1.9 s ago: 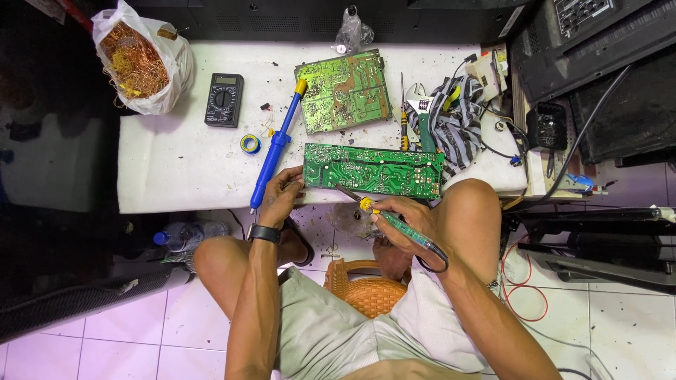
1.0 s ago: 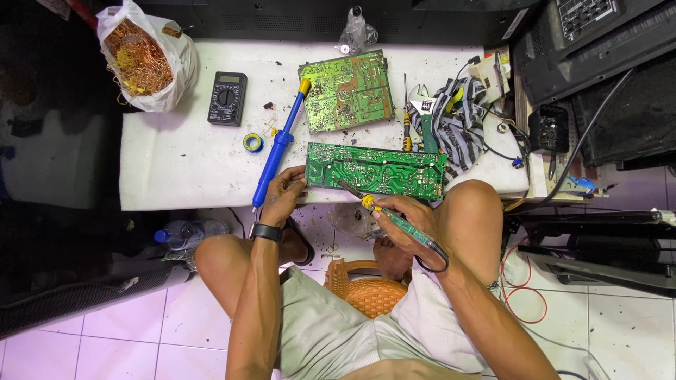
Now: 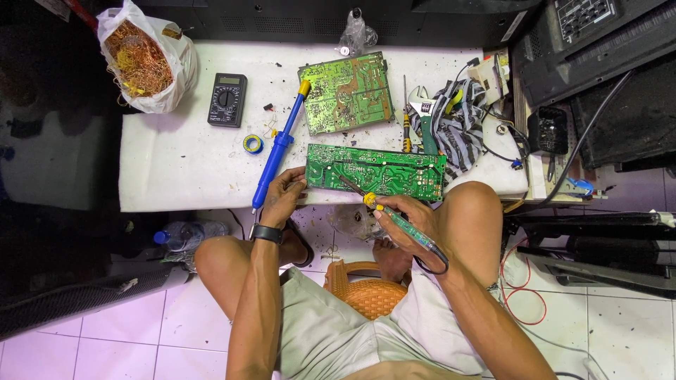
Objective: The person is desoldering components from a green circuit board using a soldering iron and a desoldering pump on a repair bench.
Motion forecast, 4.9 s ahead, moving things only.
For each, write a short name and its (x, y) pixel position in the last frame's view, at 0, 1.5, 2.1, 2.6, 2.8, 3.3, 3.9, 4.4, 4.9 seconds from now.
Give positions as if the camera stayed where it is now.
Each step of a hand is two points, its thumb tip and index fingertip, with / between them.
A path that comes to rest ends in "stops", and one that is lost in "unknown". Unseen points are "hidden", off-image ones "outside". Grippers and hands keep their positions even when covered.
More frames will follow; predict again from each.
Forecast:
long green circuit board: (375, 172) (374, 172) (374, 171) (382, 178) (381, 170) (344, 182) (342, 198) (339, 211) (337, 218)
soldering iron with yellow collar: (381, 208) (357, 191) (299, 148) (306, 145) stops
yellow and black screwdriver: (406, 115) (406, 115) (406, 115) (406, 115) (406, 115) (406, 115) (406, 115) (405, 119) (404, 134)
left hand: (304, 181)/(305, 170) (362, 206)/(355, 209) (302, 161)/(295, 146) (308, 155)/(301, 140) (309, 158)/(300, 139) (316, 159)/(307, 134) (307, 154)/(322, 154) (309, 161)/(323, 172) (305, 158)/(324, 168)
right hand: (376, 212)/(376, 200) (367, 219)/(353, 194) (376, 203)/(378, 151) (392, 207)/(387, 156) (388, 201)/(395, 151) (359, 216)/(370, 164) (365, 172)/(367, 156) (392, 155)/(401, 140) (433, 160)/(429, 140)

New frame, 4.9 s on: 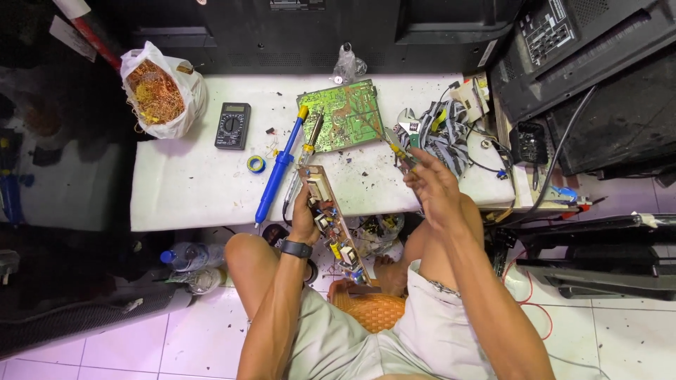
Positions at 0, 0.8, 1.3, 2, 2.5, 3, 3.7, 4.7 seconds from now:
long green circuit board: (334, 225) (342, 218) (340, 217) (340, 220) (344, 219) (343, 217) (348, 221) (347, 224)
yellow and black screwdriver: (392, 147) (388, 206) (397, 210) (381, 218) (397, 186) (361, 170) (363, 173) (353, 184)
left hand: (303, 170)/(320, 180) (323, 176)/(312, 186) (319, 165)/(319, 167) (313, 171)/(322, 165) (322, 173)/(324, 192) (329, 174)/(327, 190) (324, 166)/(335, 180) (338, 179)/(339, 176)
right hand: (419, 168)/(415, 151) (407, 216)/(400, 204) (417, 222)/(411, 209) (395, 232)/(387, 224) (404, 213)/(395, 199) (348, 198)/(355, 191) (343, 202)/(352, 188) (341, 209)/(341, 196)

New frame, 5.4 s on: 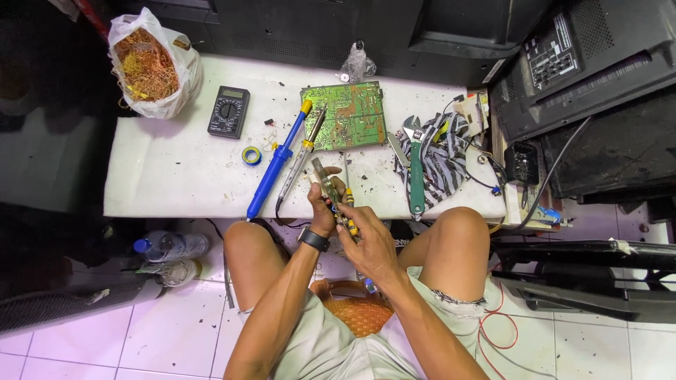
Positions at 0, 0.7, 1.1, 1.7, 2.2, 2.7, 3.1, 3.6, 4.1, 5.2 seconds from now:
long green circuit board: (344, 224) (385, 199) (380, 191) stops
soldering iron with yellow collar: (302, 157) (302, 157) (302, 157) (302, 157) (302, 157) (315, 168) (373, 211) (402, 209) (386, 215) (381, 218)
yellow and black screwdriver: (349, 192) (355, 193) (362, 183) (368, 166) stops
left hand: (314, 182)/(337, 171) (317, 209)/(324, 192) (317, 213)/(315, 189) (318, 210)/(313, 187) (296, 194)/(286, 178) (308, 202)/(305, 196) (391, 261)/(374, 240) (306, 205)/(303, 199) (313, 210)/(311, 198) (313, 210)/(310, 198)
right hand: (339, 228)/(338, 206) (375, 216)/(363, 208) (368, 218)/(361, 200) (361, 201)/(367, 179) (366, 200)/(372, 179) (367, 216)/(365, 203) (370, 245)/(367, 218) (402, 209)/(399, 203) (388, 214)/(380, 208) (378, 215)/(373, 209)

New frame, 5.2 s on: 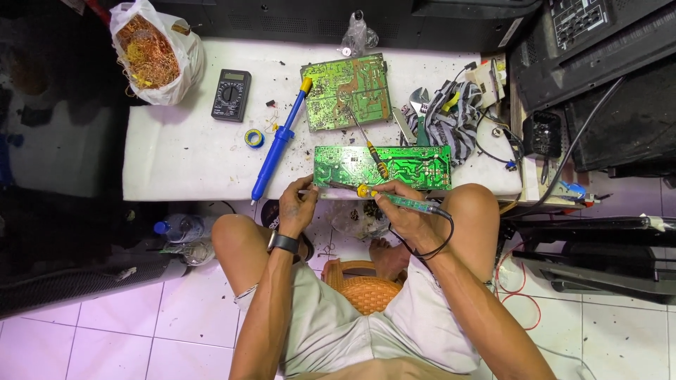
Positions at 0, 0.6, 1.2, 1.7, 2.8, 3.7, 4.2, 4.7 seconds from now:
soldering iron with yellow collar: (379, 195) (380, 192) (377, 197) (376, 199) (373, 204) (393, 192) stops
right hand: (375, 193)/(371, 187) (375, 191)/(371, 184) (372, 195)/(370, 190) (374, 199)/(370, 191) (369, 209)/(368, 199) (391, 189)/(389, 184) stops

